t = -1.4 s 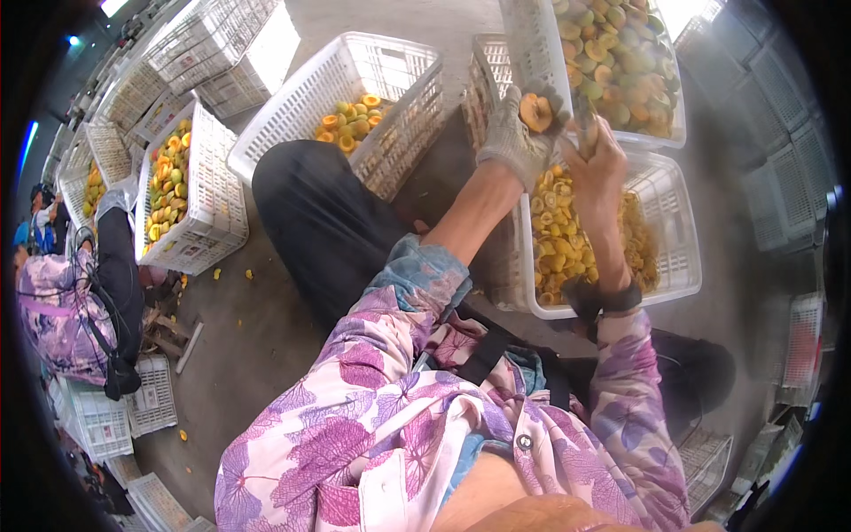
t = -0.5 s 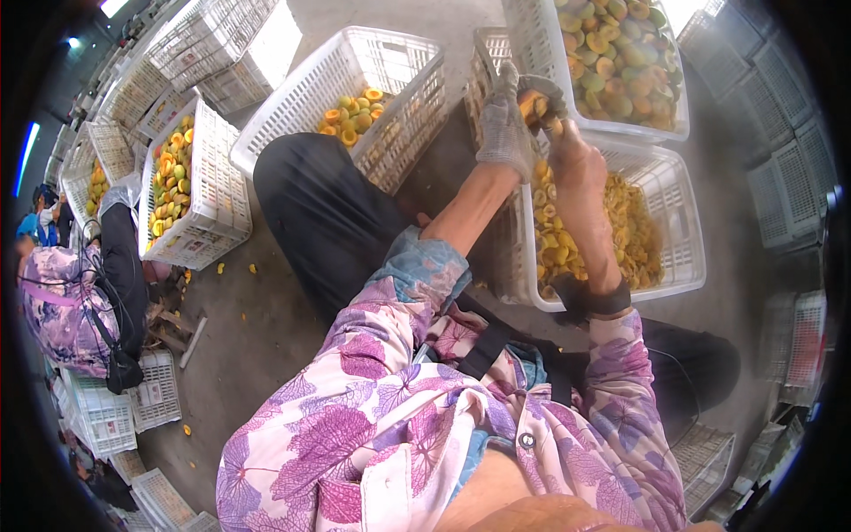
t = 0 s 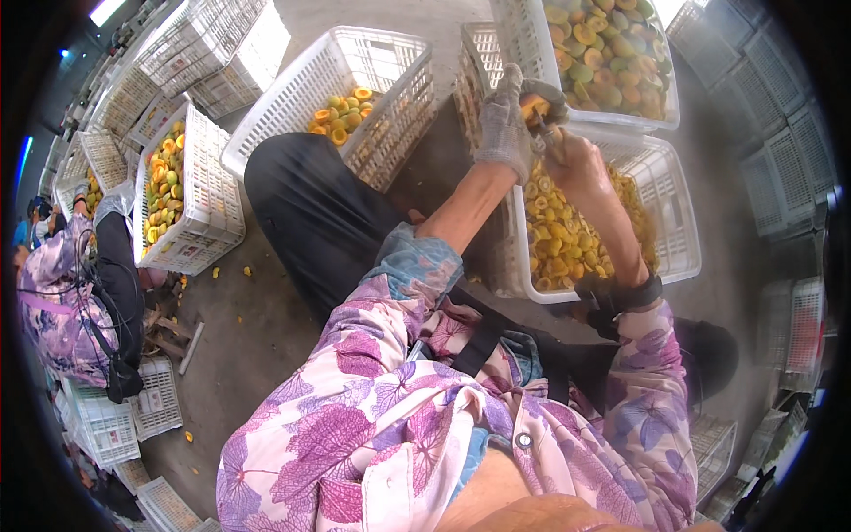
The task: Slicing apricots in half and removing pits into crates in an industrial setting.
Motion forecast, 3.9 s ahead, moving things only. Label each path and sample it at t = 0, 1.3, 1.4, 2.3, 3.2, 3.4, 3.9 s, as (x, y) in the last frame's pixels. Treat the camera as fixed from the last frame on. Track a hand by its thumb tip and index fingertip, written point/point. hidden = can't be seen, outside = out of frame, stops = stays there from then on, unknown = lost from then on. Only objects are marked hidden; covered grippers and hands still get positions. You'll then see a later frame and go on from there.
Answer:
small pitting knife: (549, 133) hidden hidden hidden (546, 107) (550, 109) (540, 109)
left hand: (507, 64)/(547, 93) (377, 79)/(401, 67) (412, 78)/(433, 70) (499, 104)/(510, 105) (491, 51)/(527, 59) (497, 57)/(535, 69) (503, 46)/(540, 69)
right hand: (551, 150)/(554, 147) (601, 93)/(611, 91) (585, 84)/(593, 78) (569, 87)/(574, 84) (550, 131)/(554, 107) (553, 132)/(555, 113) (536, 124)/(537, 106)

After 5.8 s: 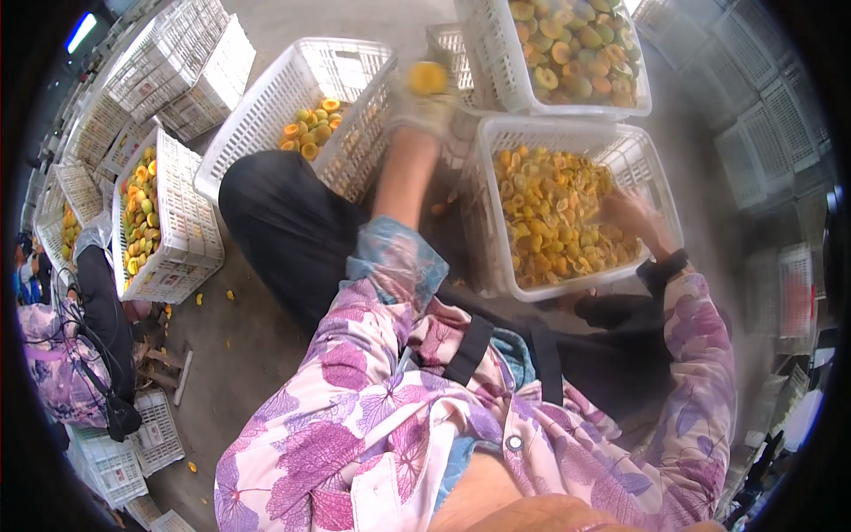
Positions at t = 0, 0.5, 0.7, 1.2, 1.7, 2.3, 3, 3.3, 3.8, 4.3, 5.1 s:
small pitting knife: hidden hidden hidden (585, 47) (551, 87) (533, 98) (533, 118) (535, 140) (541, 141) hidden hidden
green apricot half: hidden hidden hidden (559, 72) (494, 76) (513, 82) (512, 99) (517, 113) (540, 118) (511, 117) hidden
left hand: (396, 72)/(424, 67) (409, 92)/(432, 81) (445, 92)/(458, 92) (471, 88)/(490, 95) (462, 50)/(493, 54) (492, 59)/(510, 56) (481, 56)/(509, 66) (492, 58)/(537, 98) (541, 74)/(553, 111) (499, 102)/(499, 90) (427, 93)/(437, 83)
right hand: (600, 200)/(596, 199) (550, 76)/(557, 75) (551, 76)/(557, 77) (555, 79)/(557, 66) (548, 101)/(555, 78) (540, 119)/(543, 111) (521, 131)/(527, 122) (525, 166)/(529, 167) (530, 166)/(537, 163) (566, 219)/(566, 207) (529, 48)/(537, 57)

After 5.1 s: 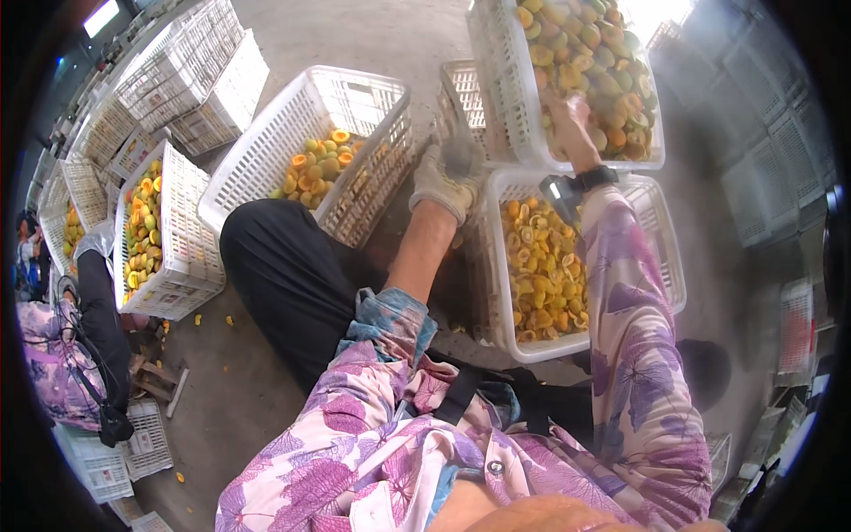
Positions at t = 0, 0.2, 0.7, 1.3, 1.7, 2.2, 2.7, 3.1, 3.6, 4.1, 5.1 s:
small pitting knife: hidden hidden hidden hidden (584, 128) (538, 166) (532, 159) (527, 163) (532, 171) (524, 175) (564, 237)
orange apricot half: hidden hidden hidden hidden (558, 118) (501, 132) (520, 145) (511, 148) (508, 158) (508, 154) (554, 211)
left hand: (441, 141)/(453, 131) (460, 134)/(471, 138) (470, 140)/(483, 146) (462, 142)/(479, 152) (474, 130)/(497, 130) (467, 106)/(495, 105) (487, 105)/(525, 115) (482, 114)/(518, 119) (473, 115)/(515, 134) (480, 113)/(512, 124) (556, 155)/(563, 195)
right hand: (549, 97)/(557, 107) (550, 106)/(554, 111) (557, 102)/(561, 106) (559, 124)/(563, 126) (563, 128)/(565, 131) (536, 181)/(547, 161) (540, 197)/(542, 170) (529, 195)/(532, 173) (525, 192)/(528, 165) (528, 196)/(529, 167) (561, 270)/(566, 261)

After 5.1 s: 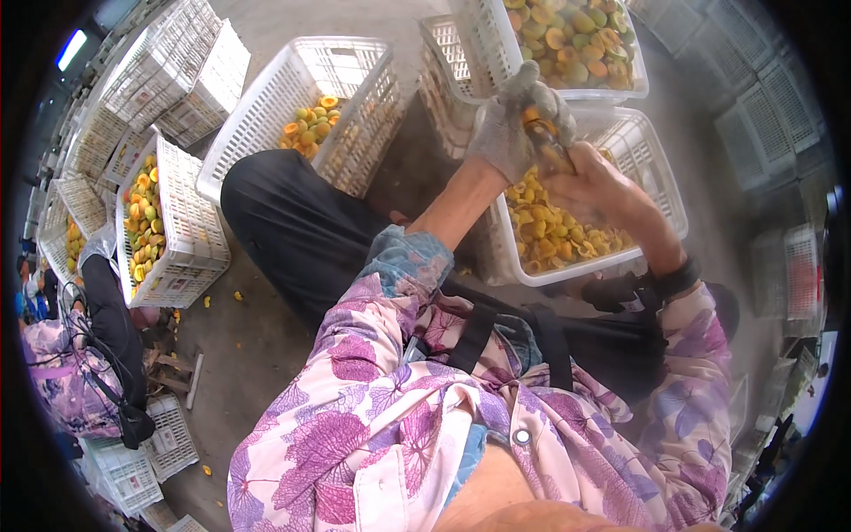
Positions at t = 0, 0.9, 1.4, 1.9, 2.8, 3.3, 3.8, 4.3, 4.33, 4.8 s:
small pitting knife: (552, 150) hidden hidden (554, 114) (532, 104) (520, 120) (540, 143) (576, 175) (574, 179) hidden
orange apricot half: hidden hidden (552, 57) (507, 82) (516, 84) (515, 93) (534, 124) (556, 136) (545, 130) hidden
left hand: (531, 70)/(543, 105) (433, 75)/(445, 71) (475, 78)/(499, 79) (473, 50)/(508, 55) (490, 43)/(521, 67) (509, 50)/(518, 88) (521, 50)/(539, 96) (531, 78)/(546, 99) (515, 76)/(531, 91) (393, 78)/(414, 68)
right hand: (554, 181)/(558, 174) (553, 84)/(566, 73) (577, 52)/(571, 56) (551, 142)/(537, 134) (529, 118)/(537, 98) (520, 135)/(524, 129) (538, 167)/(550, 160) (569, 202)/(581, 204) (577, 201)/(585, 200) (587, 71)/(588, 70)

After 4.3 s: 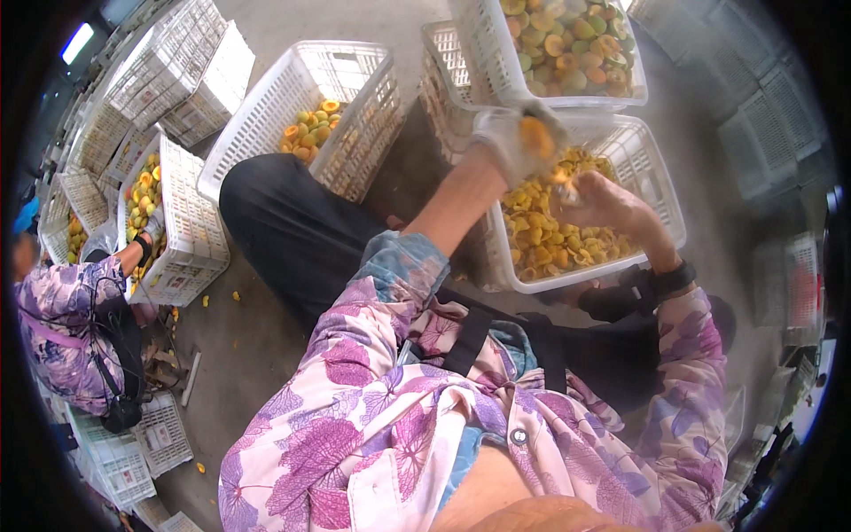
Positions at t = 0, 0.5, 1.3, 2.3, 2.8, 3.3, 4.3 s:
small pitting knife: (565, 186) hidden hidden (481, 113) hidden hidden (544, 68)
orange apricot half: hidden hidden (480, 93) (466, 97) (381, 94) (325, 98) hidden
left hand: (505, 83)/(521, 98) (386, 86)/(406, 76) (466, 64)/(489, 63) (438, 64)/(473, 78) (480, 72)/(507, 113) (341, 96)/(366, 73) (468, 82)/(494, 75)
right hand: (567, 208)/(576, 208) (580, 77)/(582, 75) (511, 93)/(515, 69) (482, 136)/(488, 118) (515, 165)/(516, 162) (591, 105)/(588, 98) (524, 90)/(513, 75)

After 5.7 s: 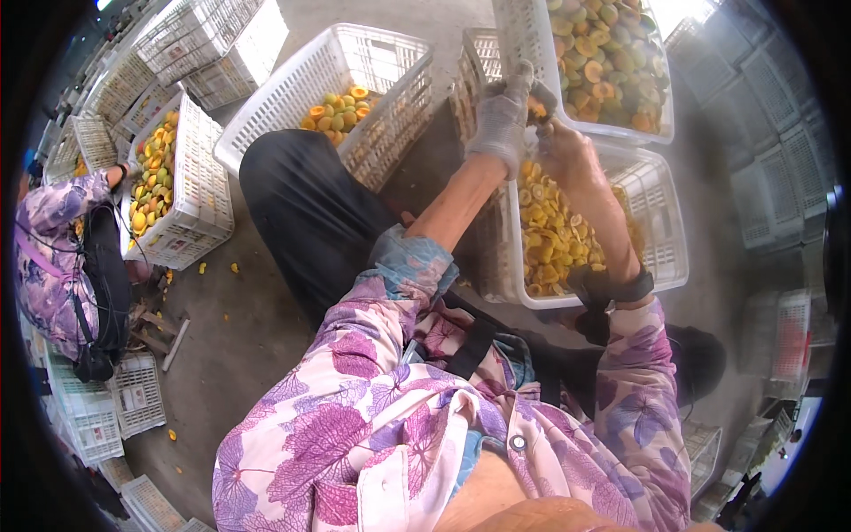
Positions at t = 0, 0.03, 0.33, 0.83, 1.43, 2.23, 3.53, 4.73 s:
small pitting knife: (543, 129) (541, 130) (553, 143) hidden hidden (543, 110) (550, 146) (596, 121)
orange apricot half: (536, 108) (535, 108) (542, 119) (568, 166) hidden hidden hidden hidden
left hand: (520, 63)/(541, 94) (524, 64)/(544, 97) (521, 70)/(551, 107) (562, 102)/(572, 135) (444, 90)/(470, 87) (485, 61)/(509, 61) (533, 78)/(547, 121) (500, 96)/(524, 101)
right hand: (544, 145)/(545, 134) (545, 147)/(545, 137) (550, 180)/(535, 159) (582, 207)/(580, 194) (585, 104)/(583, 95) (544, 119)/(552, 106) (549, 175)/(541, 165) (577, 96)/(575, 92)

